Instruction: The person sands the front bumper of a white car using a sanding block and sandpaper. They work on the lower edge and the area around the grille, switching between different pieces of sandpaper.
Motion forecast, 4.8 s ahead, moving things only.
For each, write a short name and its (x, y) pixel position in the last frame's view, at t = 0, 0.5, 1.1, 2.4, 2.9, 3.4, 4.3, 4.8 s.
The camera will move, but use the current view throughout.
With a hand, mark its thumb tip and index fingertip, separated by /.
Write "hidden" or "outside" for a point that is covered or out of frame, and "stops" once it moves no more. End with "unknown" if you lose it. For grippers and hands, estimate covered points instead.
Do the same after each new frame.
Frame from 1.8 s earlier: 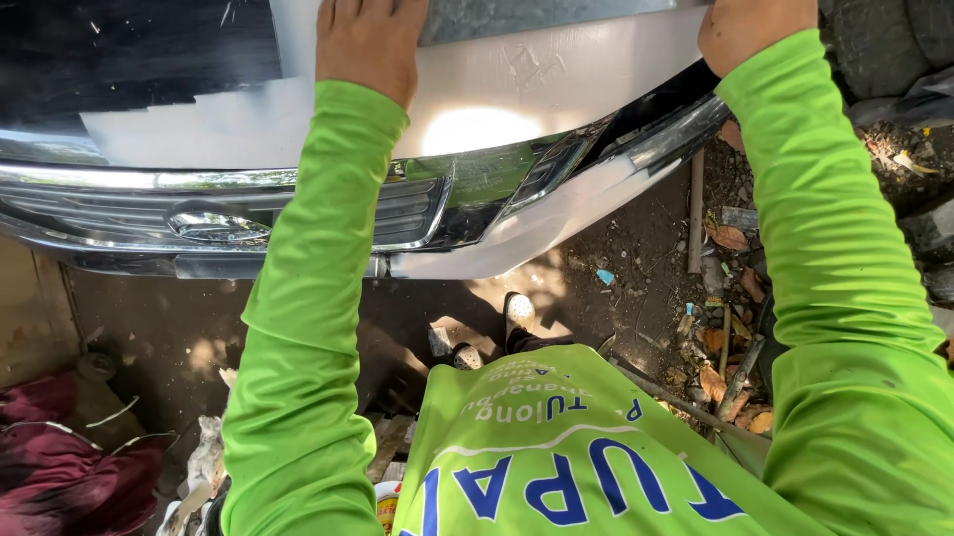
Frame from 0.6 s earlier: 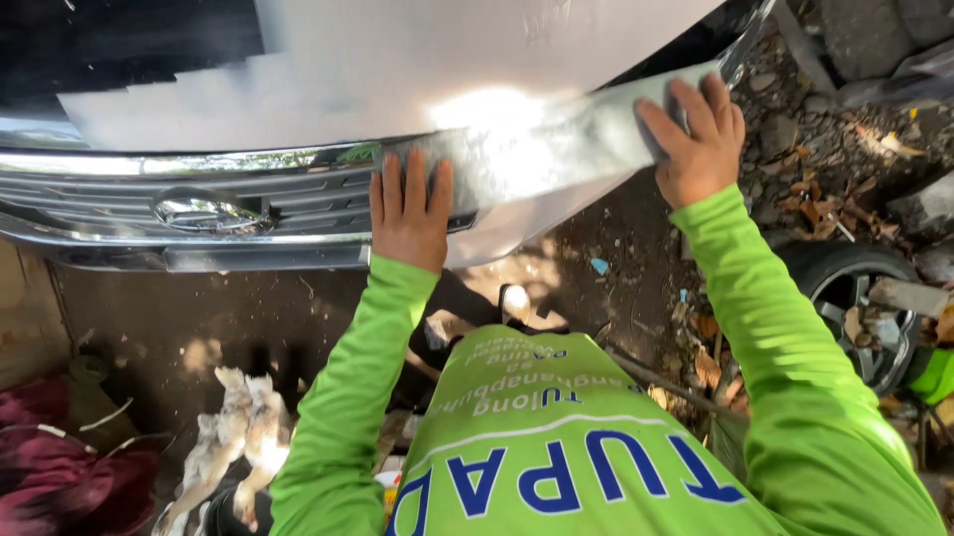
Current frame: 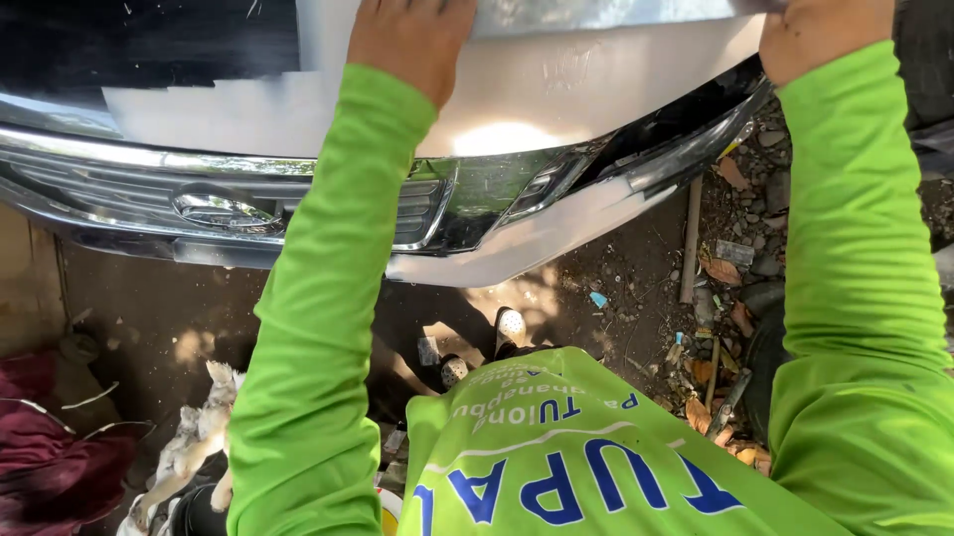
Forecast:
long metal spreader blade: (604, 13) (581, 17) (566, 78) (546, 164) (369, 113) (153, 218) (146, 397) (163, 452)
small rectangular metal scraper: hidden hidden hidden hidden hidden hidden (502, 330) (495, 310)
left hand: (433, 37)/(456, 1) (437, 23)/outside (446, 114)/(460, 71) (420, 310)/(416, 283) (419, 322)/(425, 317) (372, 350)/(381, 345) (329, 352)/(325, 327) (386, 335)/(385, 320)
right hand: (800, 12)/(776, 8) (764, 21)/(755, 27) (731, 95)/(700, 40) (724, 9)/outside unknown

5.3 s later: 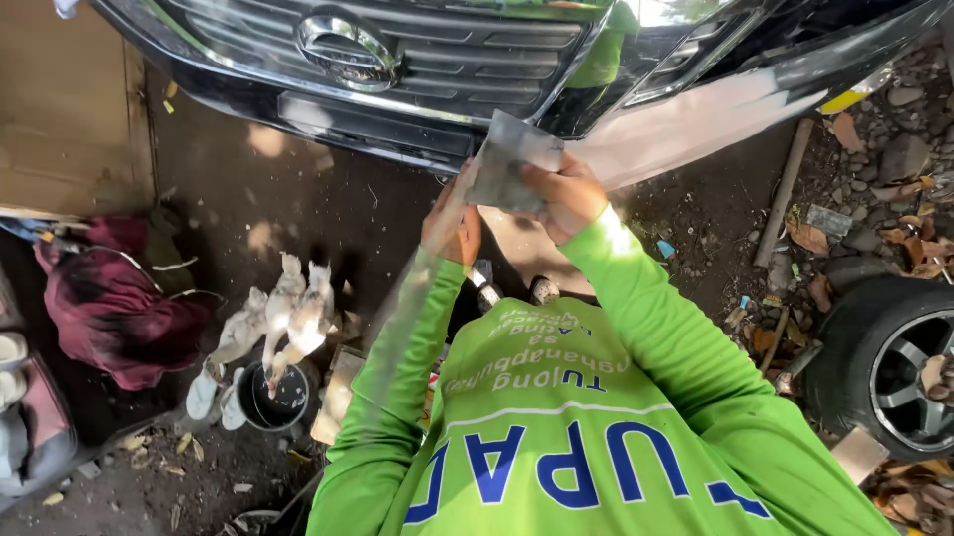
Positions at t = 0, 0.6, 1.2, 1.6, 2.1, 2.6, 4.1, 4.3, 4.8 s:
long metal spreader blade: (405, 305) (446, 271) (427, 255) (337, 216) outside outside outside stops
small rectangular metal scraper: (514, 164) (490, 214) (490, 233) (552, 179) (513, 155) (474, 94) (529, 56) (512, 47) (481, 33)
left hand: (472, 205)/(462, 182) (437, 223)/(419, 183) (401, 273)/(390, 229) (392, 289)/(368, 278) outside outside outside outside outside
right hand: (530, 169)/(520, 153) (502, 220)/(484, 200) (513, 236)/(491, 206) (576, 180)/(549, 156) (527, 159)/(515, 135) (489, 95)/(497, 73) (551, 61)/(553, 37) (537, 49)/(534, 23) (503, 34)/(496, 3)

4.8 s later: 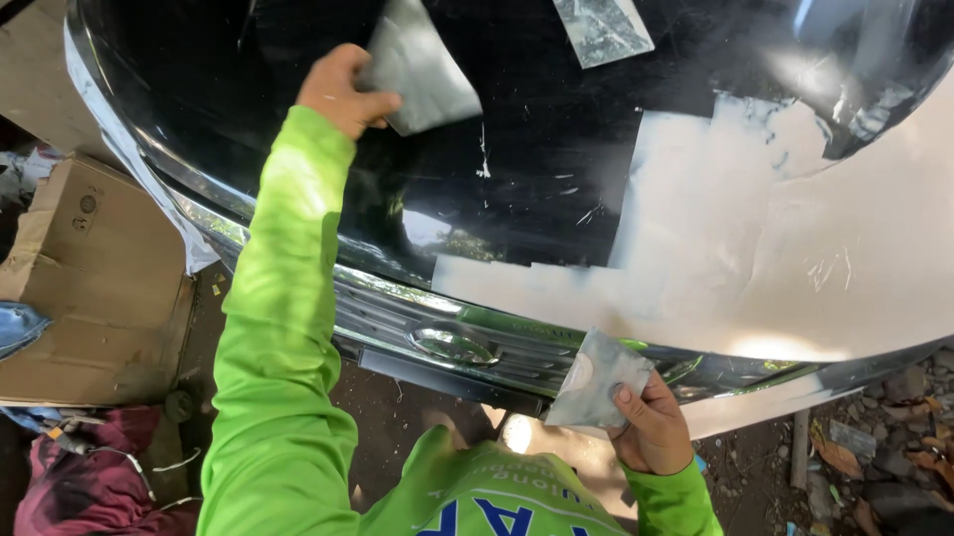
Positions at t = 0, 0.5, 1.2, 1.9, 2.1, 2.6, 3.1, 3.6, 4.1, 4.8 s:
small rectangular metal scraper: (599, 383) (574, 388) (566, 399) (439, 352) (372, 371) (270, 431) (353, 409) (342, 408) (347, 474) outside
wide tapered metal scraper: (419, 69) (356, 97) (463, 163) (289, 370) (292, 391) (226, 418) (203, 423) (299, 478) (187, 470) (266, 476)
left hand: (398, 113)/(376, 66) (329, 94)/(341, 72) (457, 150)/(451, 137) (266, 356)/(300, 325) (274, 375)/(304, 349) (224, 409)/(243, 387) (201, 404)/(231, 373) (304, 443)/(334, 424) (195, 435)/(233, 405) (266, 444)/(294, 425)
right hand: (622, 391)/(611, 358) (596, 399)/(592, 369) (587, 408)/(587, 378) (448, 377)/(468, 313) (389, 403)/(405, 347) (300, 476)/(274, 456) (368, 424)/(356, 391) (340, 387)/(345, 353) (339, 467)/(347, 422) (291, 468)/(302, 463)

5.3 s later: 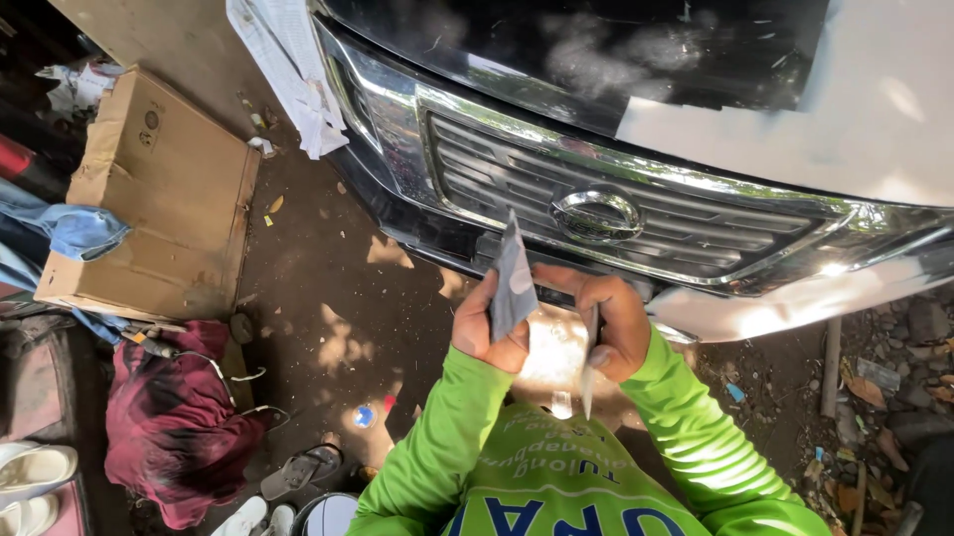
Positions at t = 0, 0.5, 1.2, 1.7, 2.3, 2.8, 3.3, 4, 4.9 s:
small rectangular metal scraper: (589, 354) (629, 368) (683, 318) (757, 346) (672, 254) (646, 275) (627, 304) (807, 277) (800, 245)
wide tapered metal scraper: (513, 283) (574, 329) (542, 267) (626, 244) (635, 239) (603, 231) (590, 213) (670, 238) (672, 232)
left hand: (492, 276)/(509, 262) (558, 314)/(583, 309) (526, 257)/(551, 251) (591, 227)/(621, 208) (614, 250)/(625, 229) (583, 223)/(592, 212) (564, 201)/(576, 188) (648, 227)/(649, 218) (648, 212)/(643, 202)
right hand: (605, 352)/(588, 300) (635, 375)/(630, 317) (695, 316)/(717, 282) (750, 361)/(769, 358) (651, 298)/(651, 260) (623, 330)/(638, 273) (634, 318)/(632, 282) (794, 288)/(814, 248) (797, 299)/(793, 247)

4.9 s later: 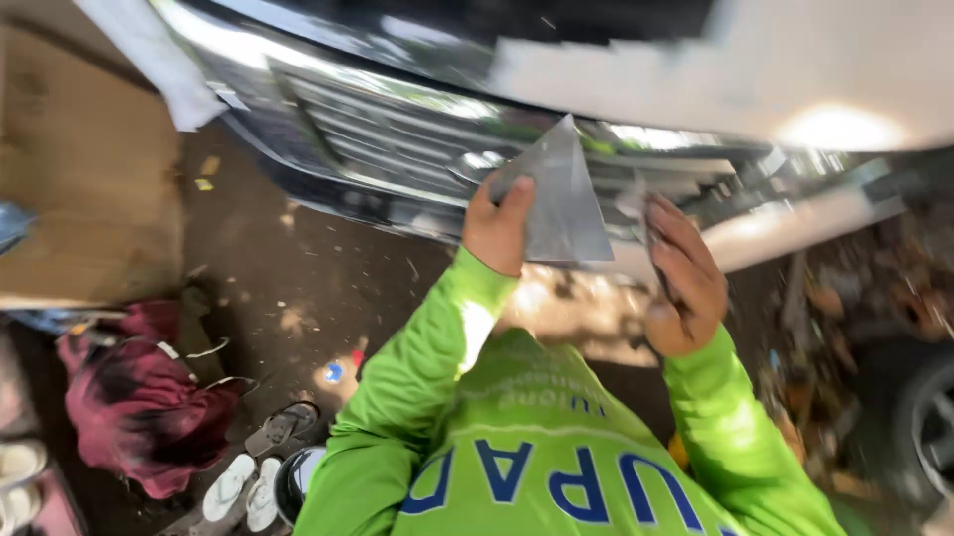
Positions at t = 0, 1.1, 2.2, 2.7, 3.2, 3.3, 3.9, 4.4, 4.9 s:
small rectangular metal scraper: (653, 238) (644, 345) (682, 329) (734, 322) (884, 327) (906, 323) (749, 357) (656, 292) (678, 275)
wide tapered metal scraper: (555, 201) (665, 220) (758, 293) (742, 271) (793, 281) (815, 293) (842, 246) (778, 270) (779, 274)
left hand: (523, 182)/(524, 165) (655, 229)/(646, 199) (769, 290)/(761, 278) (750, 267)/(743, 253) (778, 286)/(788, 260) (807, 293)/(811, 269) (849, 242)/(846, 221) (791, 269)/(786, 253) (793, 275)/(784, 258)
right hand: (647, 302)/(645, 241) (665, 374)/(644, 342) (703, 347)/(688, 320) (748, 337)/(729, 314) (873, 356)/(885, 329) (887, 351)/(909, 322) (763, 372)/(750, 344) (660, 301)/(654, 291) (667, 283)/(680, 277)

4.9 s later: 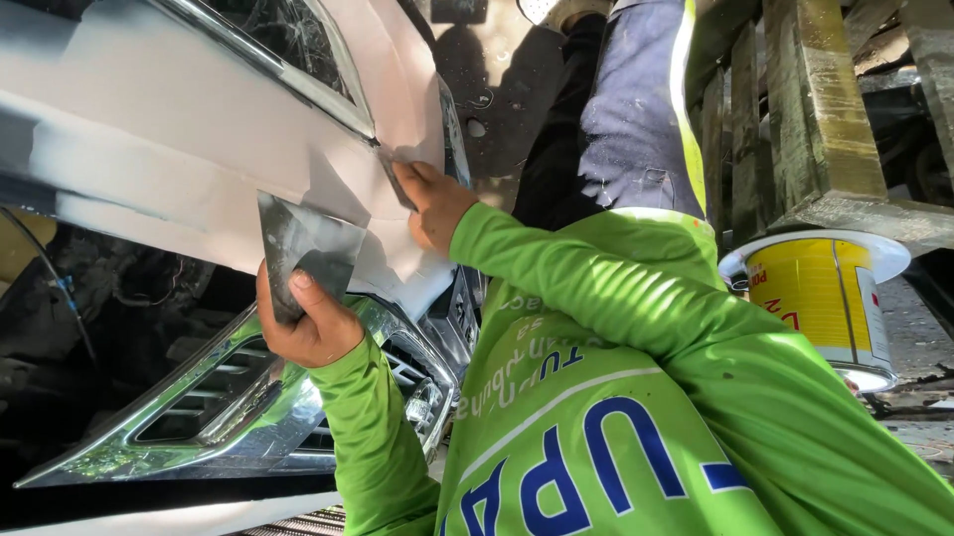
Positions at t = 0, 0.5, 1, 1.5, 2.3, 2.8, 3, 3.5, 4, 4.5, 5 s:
small rectangular metal scraper: (396, 180) (399, 187) (405, 186) (401, 185) (425, 159) (418, 142) (409, 150) (400, 216) (412, 156) (406, 239) (453, 154)
wide tapered metal scraper: (307, 250) (307, 248) (306, 252) (312, 262) (298, 272) (308, 283) (313, 281) (307, 287) (317, 291) (333, 308) (353, 323)
left hand: (296, 272)/(275, 250) (297, 268)/(276, 245) (297, 272)/(275, 249) (302, 279)/(282, 255) (290, 294)/(268, 270) (300, 303)/(275, 281) (305, 302)/(279, 280) (301, 307)/(275, 284) (312, 311)/(288, 289) (327, 328)/(305, 307) (350, 341)/(331, 319)
right hand: (418, 212)/(398, 162) (419, 227)/(401, 172) (427, 231)/(414, 174) (425, 229)/(410, 172) (443, 188)/(416, 159) (443, 154)/(416, 135) (432, 170)/(399, 142) (425, 235)/(398, 187) (438, 180)/(402, 148) (434, 249)/(400, 209) (470, 175)/(444, 142)

